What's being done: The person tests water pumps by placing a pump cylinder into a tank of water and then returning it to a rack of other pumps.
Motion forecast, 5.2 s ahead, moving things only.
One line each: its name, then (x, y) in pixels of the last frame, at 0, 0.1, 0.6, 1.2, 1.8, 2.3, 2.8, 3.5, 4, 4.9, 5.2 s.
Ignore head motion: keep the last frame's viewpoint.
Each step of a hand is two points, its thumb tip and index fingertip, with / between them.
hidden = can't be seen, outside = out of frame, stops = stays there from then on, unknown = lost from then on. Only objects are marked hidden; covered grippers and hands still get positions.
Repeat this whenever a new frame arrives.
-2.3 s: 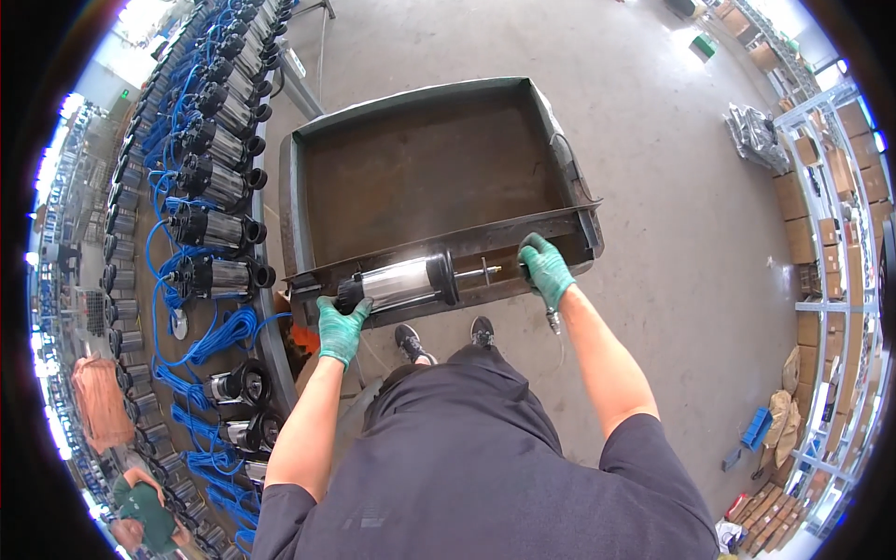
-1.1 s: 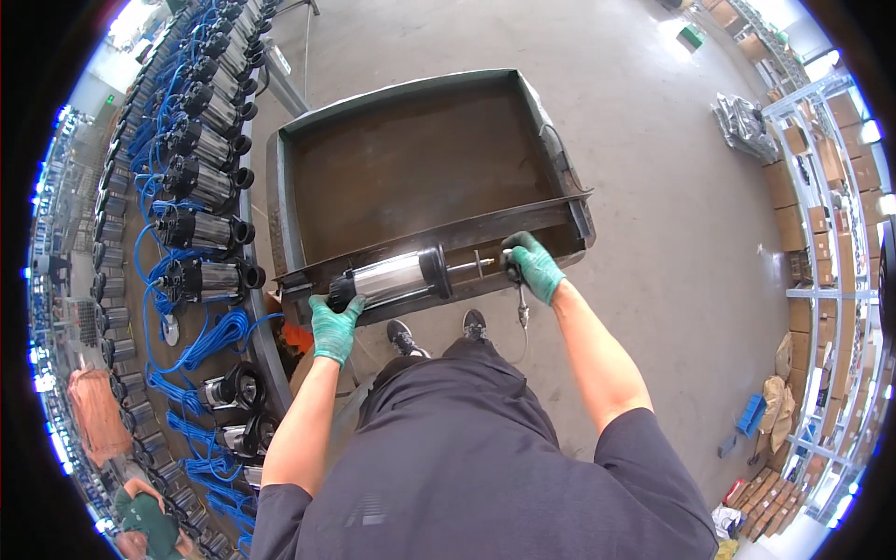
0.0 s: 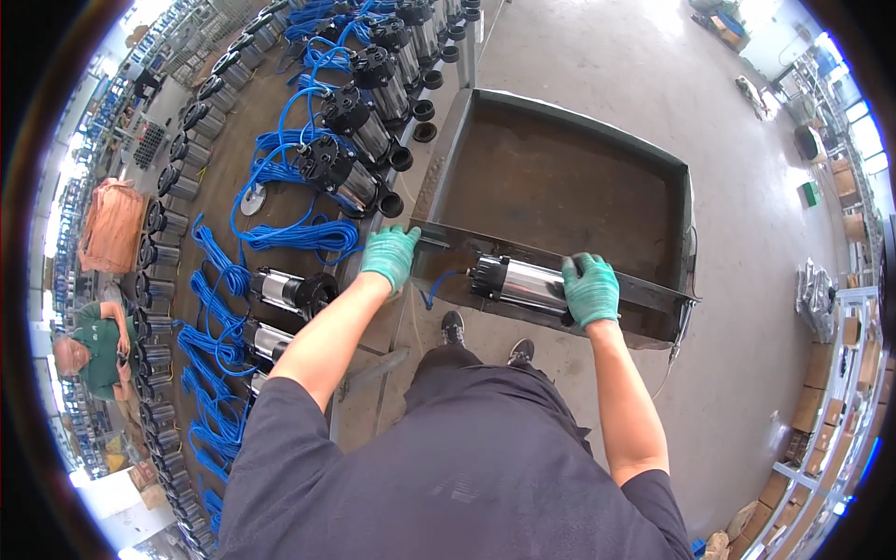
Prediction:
slim metal tube fitting: (433, 241) (434, 242) (441, 248) (449, 266) (450, 269) (450, 268) (452, 267) (452, 268) (459, 268) (449, 269) (449, 268)
left hand: (408, 254)/(415, 232) (401, 254)/(416, 231) (428, 241)/(428, 238) (439, 251)/(442, 260) (441, 276)/(443, 259) (442, 262)/(451, 258) (442, 273)/(449, 257) (438, 278)/(445, 265) (436, 270)/(436, 269) (432, 279)/(430, 272) (434, 272)/(421, 263)
right hand: (574, 259)/(580, 262) (575, 261)/(580, 265) (579, 261)/(582, 267) (581, 268)/(580, 266) (581, 282)/(576, 278) (580, 281)/(577, 277) (580, 280)/(576, 277) (579, 280)/(575, 276) (575, 277)/(570, 276) stops

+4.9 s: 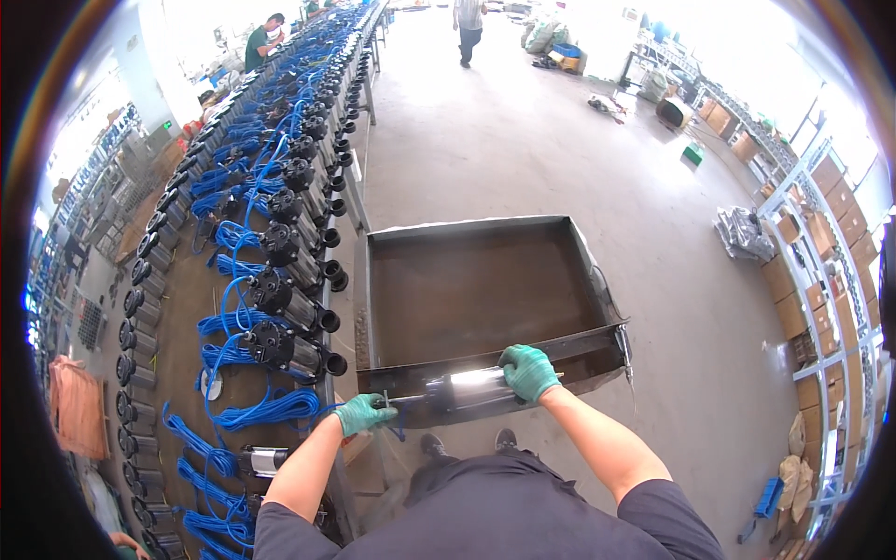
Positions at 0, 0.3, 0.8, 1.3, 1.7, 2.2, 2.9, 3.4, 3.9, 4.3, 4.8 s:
metal air nozzle with hose: (624, 351) (624, 351) (624, 351) (624, 351) (624, 351) (613, 349) (427, 413) (364, 431) (357, 409) (364, 429) (372, 431)
slim metal tube fitting: (406, 400) (405, 399) (401, 400) (400, 399) (390, 398) (384, 400) (416, 399) (395, 404) (385, 399) (390, 409) (403, 407)
left hand: (396, 413)/(392, 408) (395, 407)/(381, 403) (395, 407)/(393, 402) (389, 407)/(380, 404) (377, 402)/(370, 401) (369, 415)/(356, 396) (394, 373)/(402, 372) (364, 392)/(364, 397) (359, 391)/(358, 397) (360, 397)/(370, 398) (365, 390)/(373, 403)
right hand: (509, 364)/(505, 362) (509, 363)/(505, 362) (506, 365)/(504, 364) (503, 364)/(502, 365) (501, 359)/(500, 355) (606, 361)/(605, 368) (461, 420)/(458, 413) (505, 364)/(508, 358) (503, 362)/(500, 364) (505, 367)/(502, 360) (519, 360)/(513, 359)

